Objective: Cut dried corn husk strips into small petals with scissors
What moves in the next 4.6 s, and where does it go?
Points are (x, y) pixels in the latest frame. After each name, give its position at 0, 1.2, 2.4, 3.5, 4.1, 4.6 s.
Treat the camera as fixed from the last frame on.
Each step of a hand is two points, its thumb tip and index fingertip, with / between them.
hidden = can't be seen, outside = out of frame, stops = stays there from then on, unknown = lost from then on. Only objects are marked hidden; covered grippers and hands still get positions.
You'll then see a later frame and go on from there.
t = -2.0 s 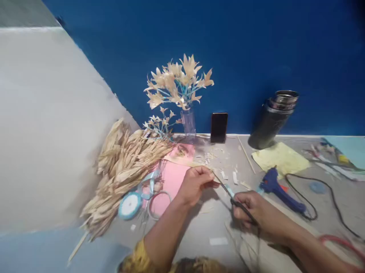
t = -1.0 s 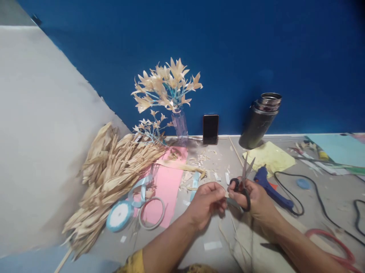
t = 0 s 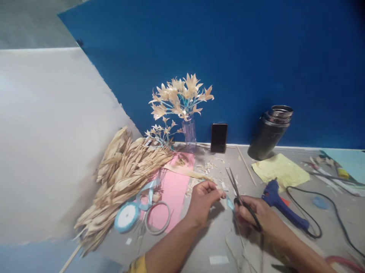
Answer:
black-handled scissors: (238, 199) (246, 195) (234, 214) (250, 196) (256, 200) (259, 204)
small corn husk petal: (222, 192) (226, 199) (216, 195) (233, 208) (236, 214) (240, 220)
left hand: (225, 193)/(220, 194) (230, 200)/(226, 200) (216, 198)/(212, 197) (234, 206)/(228, 207) (235, 218)/(232, 216) (238, 221)/(232, 221)
right hand: (232, 208)/(243, 218) (232, 206)/(236, 204) (232, 231)/(245, 236) (235, 208)/(239, 202) (238, 214)/(242, 207) (240, 221)/(245, 214)

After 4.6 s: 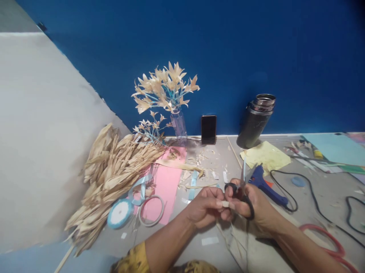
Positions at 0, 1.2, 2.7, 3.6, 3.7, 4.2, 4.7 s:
black-handled scissors: (242, 187) (259, 165) (251, 168) (240, 173) (242, 174) (249, 171) (232, 178)
small corn husk petal: (225, 204) (224, 156) hidden hidden hidden hidden hidden
long dried corn husk strip: (179, 165) (179, 165) (179, 165) (186, 166) (187, 166) (162, 154) (207, 197)
light blue ribbon scrap: hidden (232, 196) (242, 198) (239, 202) (240, 200) (244, 197) hidden
left hand: (223, 205)/(219, 205) (225, 153)/(225, 158) (161, 174)/(162, 177) unknown
right hand: (225, 204)/(230, 198) (241, 173)/(244, 175) (236, 177)/(240, 176) (230, 182)/(234, 183) (229, 182)/(236, 183) (235, 177)/(240, 175) (222, 192)/(224, 187)

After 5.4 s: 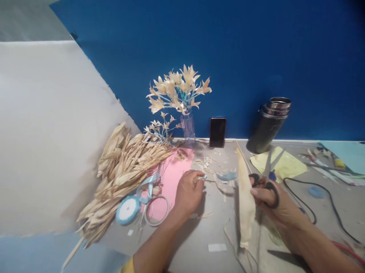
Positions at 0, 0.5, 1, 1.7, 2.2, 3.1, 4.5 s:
black-handled scissors: (265, 177) (272, 178) (286, 177) (247, 185) (242, 194) (253, 181) (259, 177)
long dried corn husk strip: (245, 197) (255, 203) (267, 197) (231, 193) (233, 192) (237, 193) (230, 197)
left hand: (201, 179)/(205, 176) (210, 180)/(208, 188) (163, 154)/(164, 151) (236, 189)/(229, 194) (241, 196)/(234, 200) (238, 197)/(237, 203) (237, 203)/(225, 203)
right hand: (250, 189)/(250, 187) (259, 190)/(261, 189) (268, 187)/(275, 190) (235, 196)/(239, 190) (237, 196)/(243, 194) (236, 191)/(242, 188) (248, 183)/(249, 183)

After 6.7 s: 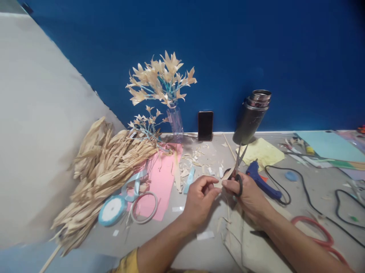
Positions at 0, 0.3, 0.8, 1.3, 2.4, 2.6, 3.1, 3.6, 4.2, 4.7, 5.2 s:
black-handled scissors: (234, 174) (235, 174) (239, 168) (245, 165) (219, 182) (220, 183) (214, 189) (215, 188) (217, 186) (225, 179) (224, 182)
long dried corn husk strip: (220, 183) (225, 185) (226, 184) (227, 182) (210, 171) (209, 171) (205, 187) (203, 186) (202, 199) (206, 196) (215, 199)
left hand: (220, 189)/(218, 185) (224, 190)/(220, 194) (222, 189)/(215, 194) (223, 191)/(214, 194) (210, 178)/(205, 180) (209, 177)/(204, 180) (210, 177)/(204, 180) (207, 176)/(202, 180) (211, 180)/(206, 182) (213, 181)/(207, 184) (214, 181)/(211, 186)
right hand: (221, 180)/(227, 179) (221, 184)/(225, 183) (229, 175)/(228, 176) (236, 173)/(237, 176) (212, 192)/(217, 201) (213, 188)/(224, 202) (209, 196)/(217, 208) (212, 193)/(218, 211) (211, 194)/(223, 208) (213, 191)/(216, 189) (213, 196)/(217, 197)

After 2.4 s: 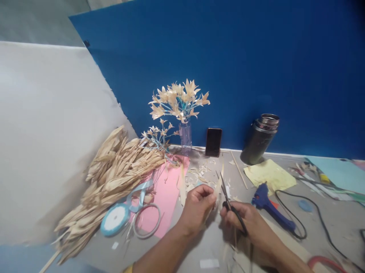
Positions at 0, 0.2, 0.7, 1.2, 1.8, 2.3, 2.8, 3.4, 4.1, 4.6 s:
black-handled scissors: (228, 201) (229, 202) (223, 208) (224, 207) (225, 205) (235, 199) (233, 202) (234, 203) (218, 223) (219, 215)
long dried corn husk strip: (219, 188) (217, 188) (214, 205) (212, 203) (209, 218) (214, 215) (223, 219) (228, 226) (204, 185) (206, 183)
left hand: (218, 196)/(213, 197) (218, 195)/(212, 197) (219, 195)/(212, 197) (216, 193)/(210, 197) (220, 199)/(214, 199) (222, 199)/(215, 202) (223, 200)/(220, 205) (217, 193)/(218, 203) (203, 183)/(198, 186) (204, 185)/(198, 186)
right hand: (221, 211)/(225, 223) (222, 207)/(233, 225) (218, 215)/(224, 231) (221, 213)/(226, 234) (220, 213)/(231, 231) (221, 211)/(224, 209) (221, 217)/(225, 218) (225, 220)/(230, 220) (217, 245)/(225, 245) (211, 225)/(224, 234)

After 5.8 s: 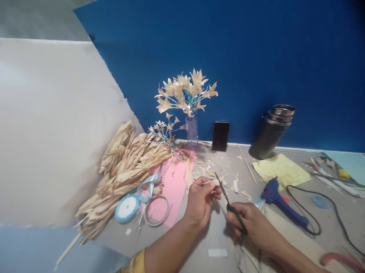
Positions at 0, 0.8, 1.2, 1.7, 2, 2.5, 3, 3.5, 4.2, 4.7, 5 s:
black-handled scissors: (228, 203) (250, 197) (262, 187) (258, 196) (260, 191) (253, 186) (243, 190) (233, 201) (233, 206) (251, 190) (255, 190)
long dried corn husk strip: (212, 183) (235, 203) (241, 194) (243, 207) (240, 193) (238, 198) (226, 183) (219, 182) (217, 182) (230, 193) (235, 192)
left hand: (217, 183)/(212, 186) (237, 203)/(230, 204) (221, 190)/(214, 191) (240, 204)/(234, 203) (242, 195)/(236, 194) (240, 210)/(237, 205) (221, 182)/(216, 184) (217, 180)/(213, 182) (216, 180)/(212, 182) (230, 194)/(226, 195) (234, 191)/(231, 195)
right hand: (222, 213)/(236, 226) (231, 207)/(235, 202) (244, 200)/(249, 197) (241, 209)/(248, 206) (240, 198)/(244, 195) (237, 196)/(241, 194) (235, 196)/(237, 204) (228, 214)/(239, 227) (229, 222)/(244, 231) (235, 200)/(238, 197) (237, 196)/(241, 194)

